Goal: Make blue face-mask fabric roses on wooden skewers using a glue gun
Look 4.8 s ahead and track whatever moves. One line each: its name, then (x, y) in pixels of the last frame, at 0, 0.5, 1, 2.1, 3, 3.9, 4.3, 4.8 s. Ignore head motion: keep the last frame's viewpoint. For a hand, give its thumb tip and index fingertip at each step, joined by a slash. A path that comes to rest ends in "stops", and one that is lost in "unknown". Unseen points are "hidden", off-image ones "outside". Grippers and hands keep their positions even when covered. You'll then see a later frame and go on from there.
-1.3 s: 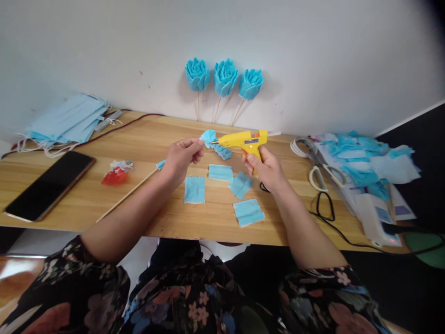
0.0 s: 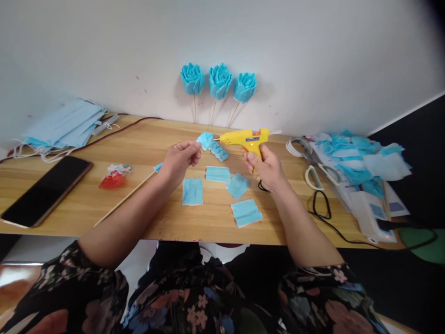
yellow hot glue gun: (248, 140) (249, 142) (289, 138) (271, 143) stops
small folded blue fabric petal: (204, 141) (205, 141) (200, 136) (182, 125) (199, 128) (202, 131) stops
strip of joined blue fabric petals: (218, 151) (218, 151) (218, 151) (212, 145) (199, 132) (202, 137) stops
left hand: (202, 144)/(198, 155) (202, 144)/(199, 154) (197, 141)/(193, 148) (182, 130)/(179, 136) (194, 133)/(194, 144) (198, 134)/(198, 142) (199, 136)/(199, 142) (202, 138)/(198, 146)
right hand: (247, 152)/(245, 152) (243, 156)/(243, 152) (279, 141)/(277, 147) (210, 134)/(209, 136) (214, 133)/(214, 116) (213, 133)/(208, 120) (212, 133)/(211, 123) (210, 134)/(213, 126)

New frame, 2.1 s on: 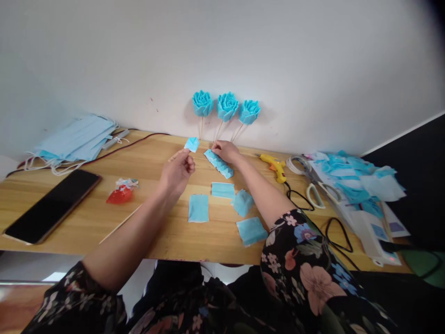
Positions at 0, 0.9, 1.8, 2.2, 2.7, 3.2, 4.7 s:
small folded blue fabric petal: (192, 144) (209, 149) (212, 152) (213, 153) (212, 154) (212, 155) (213, 158)
strip of joined blue fabric petals: (218, 163) (231, 174) (226, 172) (226, 171) (226, 172) (223, 178) (225, 180)
left hand: (191, 149)/(188, 154) (204, 153)/(204, 163) (209, 155)/(208, 161) (210, 157)/(208, 162) (212, 158)/(207, 164) (213, 161)/(205, 166) (215, 162)/(206, 170)
right hand: (214, 150)/(213, 151) (224, 155)/(223, 138) (222, 154)/(217, 141) (221, 154)/(220, 144) (219, 155)/(221, 147) (215, 163)/(211, 137) (216, 158)/(211, 143)

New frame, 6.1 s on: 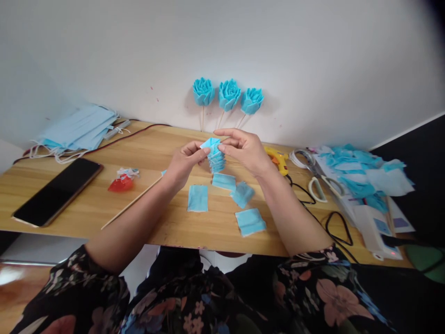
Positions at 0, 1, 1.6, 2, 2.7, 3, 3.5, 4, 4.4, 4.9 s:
right hand: (217, 148)/(212, 134) (219, 145)/(214, 129) (219, 144)/(212, 130) (214, 152)/(208, 130) (220, 141)/(215, 125) (220, 139)/(216, 124) (215, 141)/(211, 129) (213, 145)/(208, 132) (221, 137)/(215, 123) (220, 141)/(216, 125)

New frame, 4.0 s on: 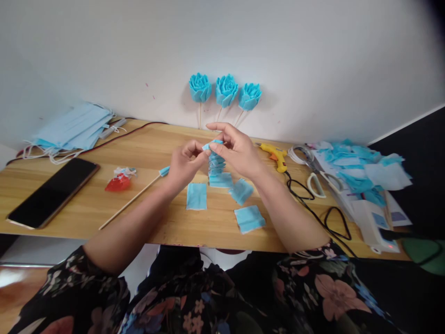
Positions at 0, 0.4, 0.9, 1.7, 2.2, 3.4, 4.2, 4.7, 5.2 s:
small folded blue fabric petal: (210, 146) (205, 140) (211, 141) (201, 140) (204, 139) (204, 141) (208, 144) (212, 145) (214, 151)
strip of joined blue fabric petals: (216, 162) (214, 154) (219, 158) (211, 156) (215, 154) (212, 153) (215, 158) (217, 159) (217, 162)
left hand: (213, 149)/(203, 157) (208, 144)/(200, 154) (206, 142)/(205, 156) (203, 143)/(199, 151) (205, 140)/(201, 154) (207, 144)/(200, 156) (211, 149)/(203, 160) (215, 150)/(204, 162) (210, 144)/(208, 159)
right hand: (210, 142)/(205, 129) (218, 133)/(213, 120) (217, 138)/(213, 121) (213, 141)/(206, 135) (215, 140)/(211, 145) (213, 140)/(208, 128) (213, 138)/(209, 130) (216, 133)/(208, 132) (210, 141)/(207, 133)

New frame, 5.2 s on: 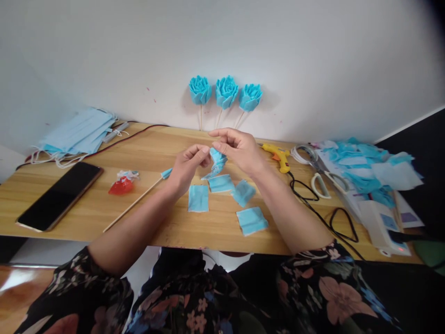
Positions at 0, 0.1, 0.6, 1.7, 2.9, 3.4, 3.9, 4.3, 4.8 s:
small folded blue fabric petal: (214, 153) (214, 156) (216, 154) (207, 141) (205, 141) (198, 134) (200, 137) (200, 136) (196, 139)
strip of joined blue fabric petals: (218, 164) (218, 166) (217, 167) (212, 160) (216, 162) (213, 155) stops
left hand: (211, 146)/(209, 161) (214, 150)/(208, 159) (208, 144)/(210, 162) (207, 145)/(202, 156) (212, 151)/(206, 158) (205, 143)/(200, 154) (211, 149)/(203, 157) stops
right hand: (211, 143)/(208, 135) (210, 144)/(207, 137) (212, 139)/(209, 136) (209, 143)/(207, 125) (210, 148)/(205, 131) (211, 144)/(208, 127) stops

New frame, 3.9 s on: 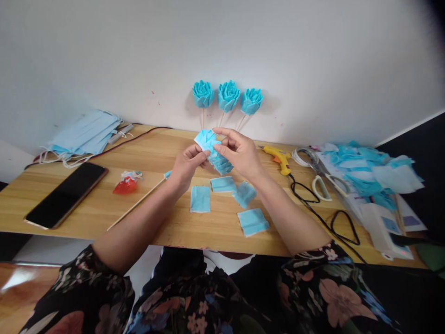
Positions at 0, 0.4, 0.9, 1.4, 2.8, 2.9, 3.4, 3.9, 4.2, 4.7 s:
left hand: (213, 151)/(205, 158) (209, 153)/(207, 158) (213, 150)/(208, 157) (213, 151)/(208, 159) (212, 150)/(208, 156) (213, 152)/(208, 158) (207, 144)/(203, 158) (212, 151)/(205, 158) (212, 148)/(207, 160) (216, 152)/(208, 158)

